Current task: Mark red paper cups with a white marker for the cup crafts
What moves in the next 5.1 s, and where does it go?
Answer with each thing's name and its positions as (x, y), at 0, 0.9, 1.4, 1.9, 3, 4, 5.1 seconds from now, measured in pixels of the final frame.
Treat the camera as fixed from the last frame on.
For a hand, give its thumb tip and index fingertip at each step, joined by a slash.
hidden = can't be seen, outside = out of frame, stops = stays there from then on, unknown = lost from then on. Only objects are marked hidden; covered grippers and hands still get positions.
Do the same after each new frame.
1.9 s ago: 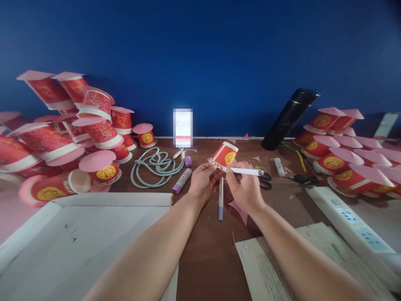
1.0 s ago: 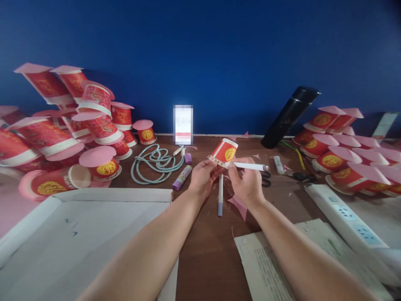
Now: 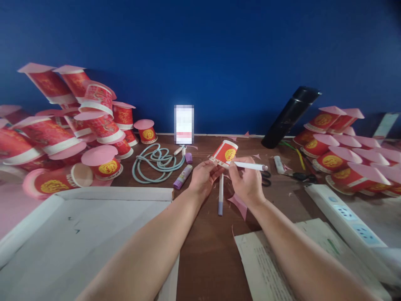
left hand: (218, 162)/(215, 161) (217, 162)/(214, 161) (214, 158)/(213, 158) (227, 160)/(229, 161) (223, 159)/(222, 161) stops

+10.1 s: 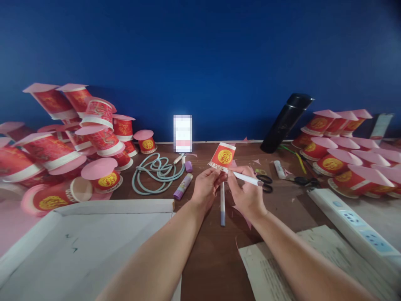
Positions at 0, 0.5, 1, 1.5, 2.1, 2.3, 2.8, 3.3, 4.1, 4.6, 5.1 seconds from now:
red paper cup with gold emblem: (223, 156) (223, 157) (223, 158) (224, 158) (224, 159) (223, 159) (222, 158) (213, 154) (226, 155) (236, 158) (230, 159)
white marker: (246, 178) (249, 176) (251, 175) (250, 174) (249, 174) (248, 174) (248, 175) (249, 177) (254, 176) (256, 176) (253, 175)
left hand: (223, 169)/(223, 169) (221, 170)/(222, 171) (222, 170)/(223, 171) (222, 170)/(222, 171) (221, 171)/(222, 171) (220, 170)/(220, 170) (219, 170)/(219, 170) (214, 166)/(213, 166) (228, 170)/(229, 170) (232, 170)/(233, 170) (234, 173)/(235, 174)
right hand: (230, 173)/(230, 171) (232, 172)/(234, 169) (233, 171)/(234, 168) (234, 170)/(234, 168) (233, 171)/(234, 168) (233, 171)/(233, 170) (232, 172)/(232, 172) (234, 171)/(232, 169) (235, 168)/(236, 164) (235, 173)/(238, 169) (234, 170)/(237, 171)

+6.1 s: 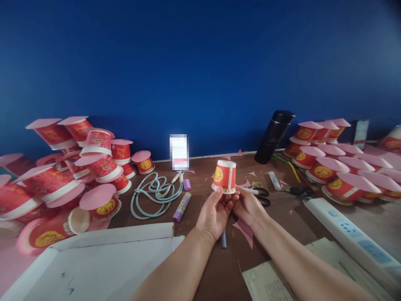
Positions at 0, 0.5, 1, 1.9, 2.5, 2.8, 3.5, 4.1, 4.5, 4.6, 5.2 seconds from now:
red paper cup with gold emblem: (224, 176) (215, 177) (212, 176) (212, 177) (214, 179) (214, 179) (211, 180) (219, 183) (212, 178) (211, 176) (234, 181)
white marker: (249, 191) (246, 195) (241, 194) (241, 203) (244, 203) (245, 203) (244, 205) (247, 198) (252, 201) (251, 202) hidden
white marker with purple cap: (224, 238) (224, 238) (224, 238) (224, 238) (224, 238) (218, 223) (217, 220) (218, 223) (223, 226) stops
left hand: (221, 188)/(228, 188) (206, 182)/(221, 180) (205, 178)/(210, 174) (207, 179)/(208, 174) (208, 181)/(210, 176) (208, 180)/(213, 175) (199, 178)/(207, 175) (220, 186)/(219, 179) (221, 187)/(220, 186) (225, 191)/(222, 189) (241, 209)/(244, 195)
right hand: (232, 186)/(234, 186) (228, 189)/(230, 183) (226, 186)/(228, 183) (231, 193)/(228, 182) (232, 195)/(228, 183) (229, 197)/(228, 185) (227, 200)/(222, 194) (233, 192)/(232, 185) (235, 192)/(233, 184) (238, 190)/(234, 180) (254, 175)/(239, 175)

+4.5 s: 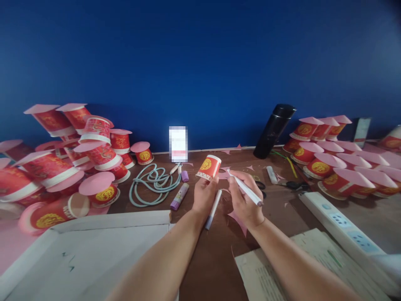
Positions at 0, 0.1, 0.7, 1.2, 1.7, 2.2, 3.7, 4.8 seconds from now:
red paper cup with gold emblem: (209, 168) (208, 166) (231, 171) (238, 173) (226, 180) (216, 177) stops
white marker: (247, 191) (246, 191) hidden hidden (248, 178) (248, 191) stops
left hand: (219, 177)/(217, 176) (222, 181)/(219, 179) (236, 199)/(241, 186) (247, 202)/(247, 187) (212, 174)/(223, 173) (210, 173)/(214, 171) (216, 176)/(222, 173) (216, 176)/(222, 174)
right hand: (232, 181)/(230, 174) (234, 180)/(232, 170) (251, 165)/(237, 166) (253, 164)/(237, 164) (240, 171)/(232, 164) (237, 180)/(234, 169) (233, 179)/(232, 176) (232, 180)/(231, 178)

